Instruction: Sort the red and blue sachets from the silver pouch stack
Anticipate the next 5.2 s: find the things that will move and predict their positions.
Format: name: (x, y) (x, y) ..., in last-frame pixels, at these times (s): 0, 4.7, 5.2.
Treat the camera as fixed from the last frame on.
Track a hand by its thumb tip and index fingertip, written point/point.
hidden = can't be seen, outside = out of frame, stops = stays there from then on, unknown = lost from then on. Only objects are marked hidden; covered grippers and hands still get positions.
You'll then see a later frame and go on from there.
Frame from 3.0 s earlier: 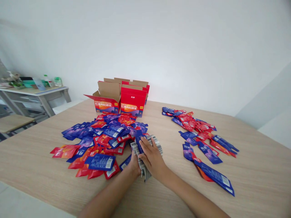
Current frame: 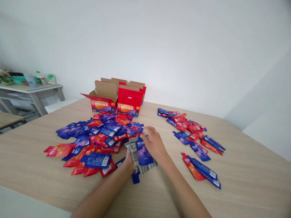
grey striped cloth: (140, 157) (141, 143) (131, 137)
blue sachet: (144, 153) (127, 155) (127, 146)
left hand: (138, 139)/(146, 137) (127, 141)/(132, 144) (123, 136)/(127, 134)
right hand: (142, 135)/(142, 128) (125, 171)/(123, 143) (129, 163)/(124, 149)

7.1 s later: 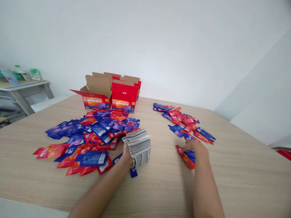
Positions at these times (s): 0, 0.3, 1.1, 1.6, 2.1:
blue sachet: (191, 155) (191, 155) (181, 149) (169, 139) (175, 140)
left hand: (134, 136)/(139, 137) (135, 137)/(141, 138) (135, 135)/(142, 133) (136, 138)/(142, 136) (134, 136)/(142, 131)
right hand: (180, 150)/(183, 144) (179, 148)/(181, 145) (174, 151)/(183, 146) (168, 142)/(170, 139) (174, 143)/(176, 140)

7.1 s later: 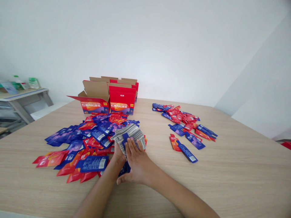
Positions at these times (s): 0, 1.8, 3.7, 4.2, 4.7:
grey striped cloth: hidden (129, 135) (127, 136) (137, 142) (148, 149)
blue sachet: hidden (116, 142) (123, 137) (125, 140) (132, 134)

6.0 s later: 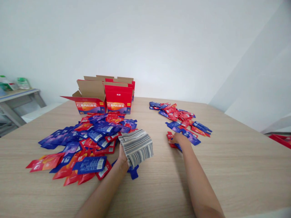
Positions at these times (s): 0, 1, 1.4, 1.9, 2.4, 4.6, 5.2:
grey striped cloth: (137, 147) (137, 147) (135, 146) (131, 151) (125, 148) hidden (122, 142)
red sachet: (171, 140) (154, 137) (148, 130) (131, 137) (128, 138) (125, 136) (127, 141)
left hand: (129, 136)/(137, 134) (130, 137)/(139, 137) (128, 136)/(136, 134) (128, 137)/(135, 133) (122, 135)/(131, 129) unknown
right hand: (170, 141)/(174, 138) (154, 135)/(154, 135) (147, 126)/(148, 128) (134, 136)/(129, 128) (132, 140)/(124, 133) (131, 140)/(125, 130) (132, 146)/(124, 137)

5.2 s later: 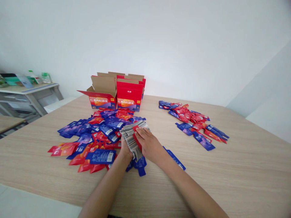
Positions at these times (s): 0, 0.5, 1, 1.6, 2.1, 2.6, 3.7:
grey striped cloth: (132, 138) (133, 137) (143, 146) (148, 157) (129, 134) (118, 130) (139, 139)
red sachet: (137, 138) (139, 147) (141, 142) (146, 130) (146, 133) (131, 146) hidden
blue sachet: (176, 160) (176, 160) (176, 160) (176, 160) (176, 160) hidden (158, 145)
left hand: (127, 131)/(135, 125) (130, 132)/(136, 127) (137, 134)/(143, 135) (144, 133)/(151, 131) (121, 129)/(130, 124) (109, 130)/(113, 119) (134, 131)/(143, 129)
right hand: (141, 143)/(134, 133) (140, 144)/(131, 134) (140, 139)/(142, 123) (144, 131)/(148, 120) (145, 130)/(149, 121) (144, 147)/(141, 143) (155, 131)/(155, 135)

